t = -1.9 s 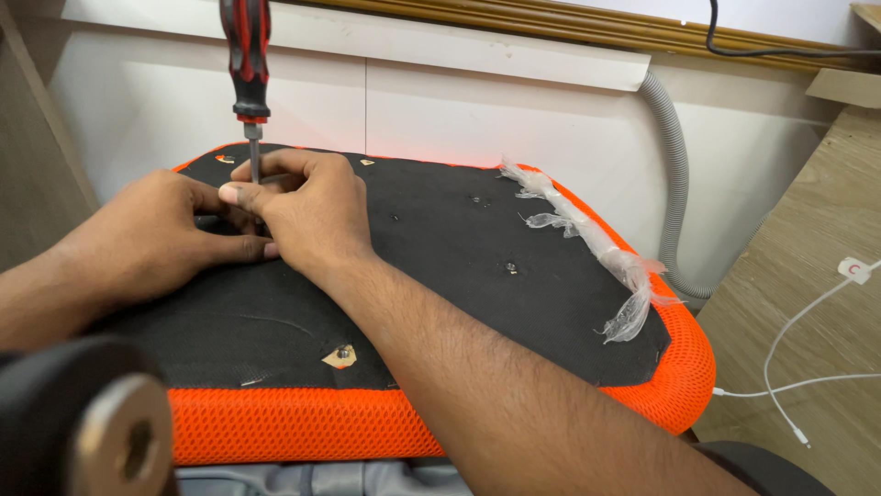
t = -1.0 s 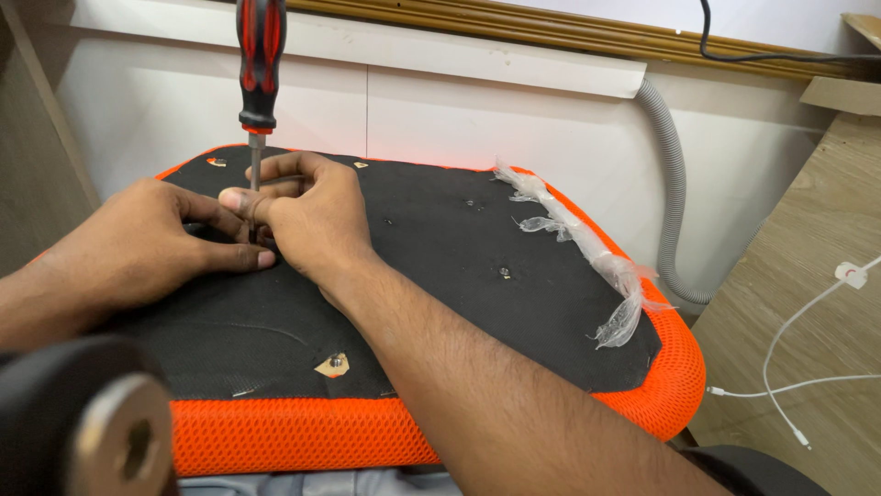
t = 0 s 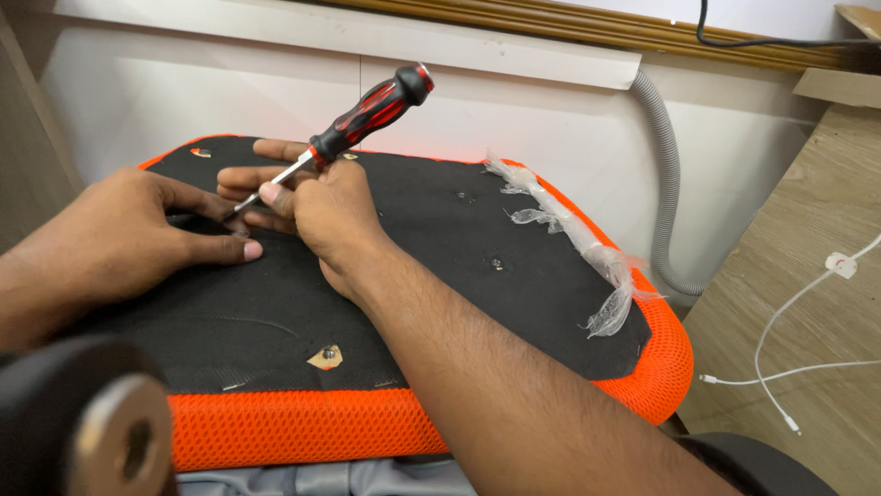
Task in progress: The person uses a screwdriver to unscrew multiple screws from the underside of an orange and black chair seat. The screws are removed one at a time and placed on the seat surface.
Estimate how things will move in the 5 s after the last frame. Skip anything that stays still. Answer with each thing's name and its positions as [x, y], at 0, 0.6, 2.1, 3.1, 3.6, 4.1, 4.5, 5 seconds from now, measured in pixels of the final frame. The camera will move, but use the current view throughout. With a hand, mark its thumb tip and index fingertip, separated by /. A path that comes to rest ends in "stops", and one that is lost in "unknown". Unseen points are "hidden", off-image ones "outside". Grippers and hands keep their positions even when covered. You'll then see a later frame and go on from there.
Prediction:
red and black screwdriver: [335, 141] [304, 123] [234, 95] [250, 98] [284, 116] [251, 180] [252, 185] [298, 146]
left hand: [254, 256]/[227, 229] [233, 244]/[222, 235] [250, 255]/[216, 163] [235, 256]/[198, 183] [240, 258]/[213, 181] [239, 259]/[236, 196] [238, 255]/[235, 200] [236, 252]/[230, 229]
right hand: [279, 181]/[261, 150] [264, 178]/[266, 167] [228, 174]/[223, 141] [214, 178]/[219, 178] [258, 175]/[242, 159] [271, 172]/[269, 186] [259, 163]/[263, 190] [278, 181]/[322, 147]

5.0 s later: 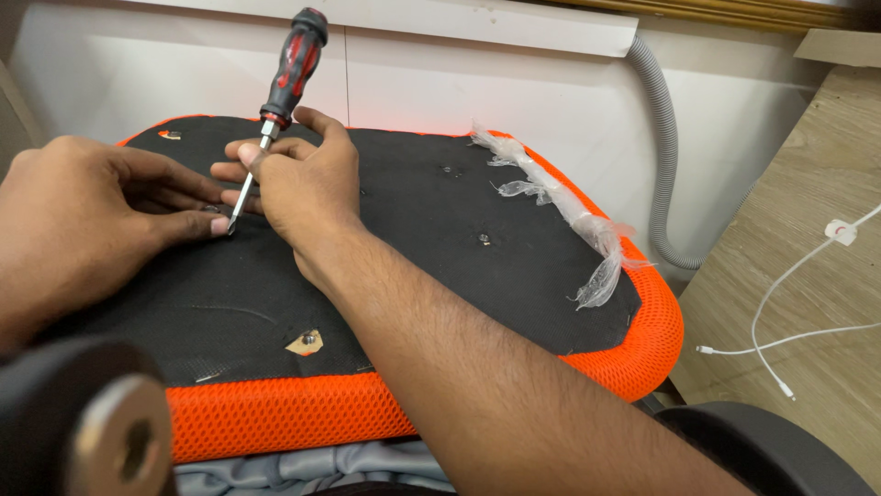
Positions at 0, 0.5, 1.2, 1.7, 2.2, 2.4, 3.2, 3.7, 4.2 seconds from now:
red and black screwdriver: [277, 113] [299, 112] [466, 128] [463, 134] [440, 138] [421, 138] [421, 144] [369, 109] [258, 104]
small metal screw: [213, 209] [211, 217] [134, 201] [145, 221] [157, 230] [162, 226] [168, 225] hidden hidden
left hand: [215, 227]/[208, 202] [215, 239]/[203, 193] [151, 222]/[156, 187] [159, 234]/[163, 200] [172, 251]/[186, 228] [181, 245]/[192, 222] [176, 252]/[156, 225] [185, 250]/[174, 236] [181, 239]/[133, 146]
right hand: [257, 151]/[303, 114] [265, 140]/[296, 109] [429, 150]/[453, 127] [421, 146]/[443, 132] [400, 152]/[415, 146] [387, 154]/[405, 146] [387, 161]/[400, 155] [333, 122]/[347, 116] [223, 130]/[245, 112]

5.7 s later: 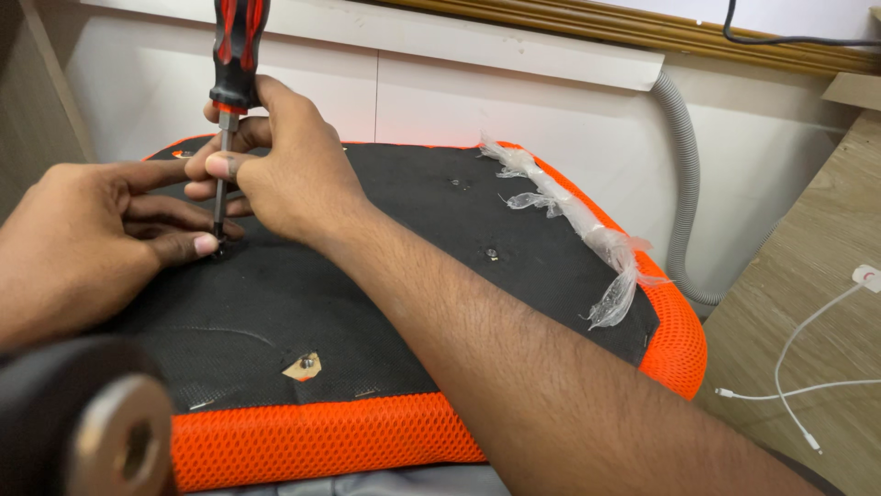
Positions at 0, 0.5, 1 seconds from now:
red and black screwdriver: [231, 96] [221, 92] [212, 90]
right hand: [215, 151]/[217, 108] [202, 150]/[219, 101] [196, 153]/[235, 113]

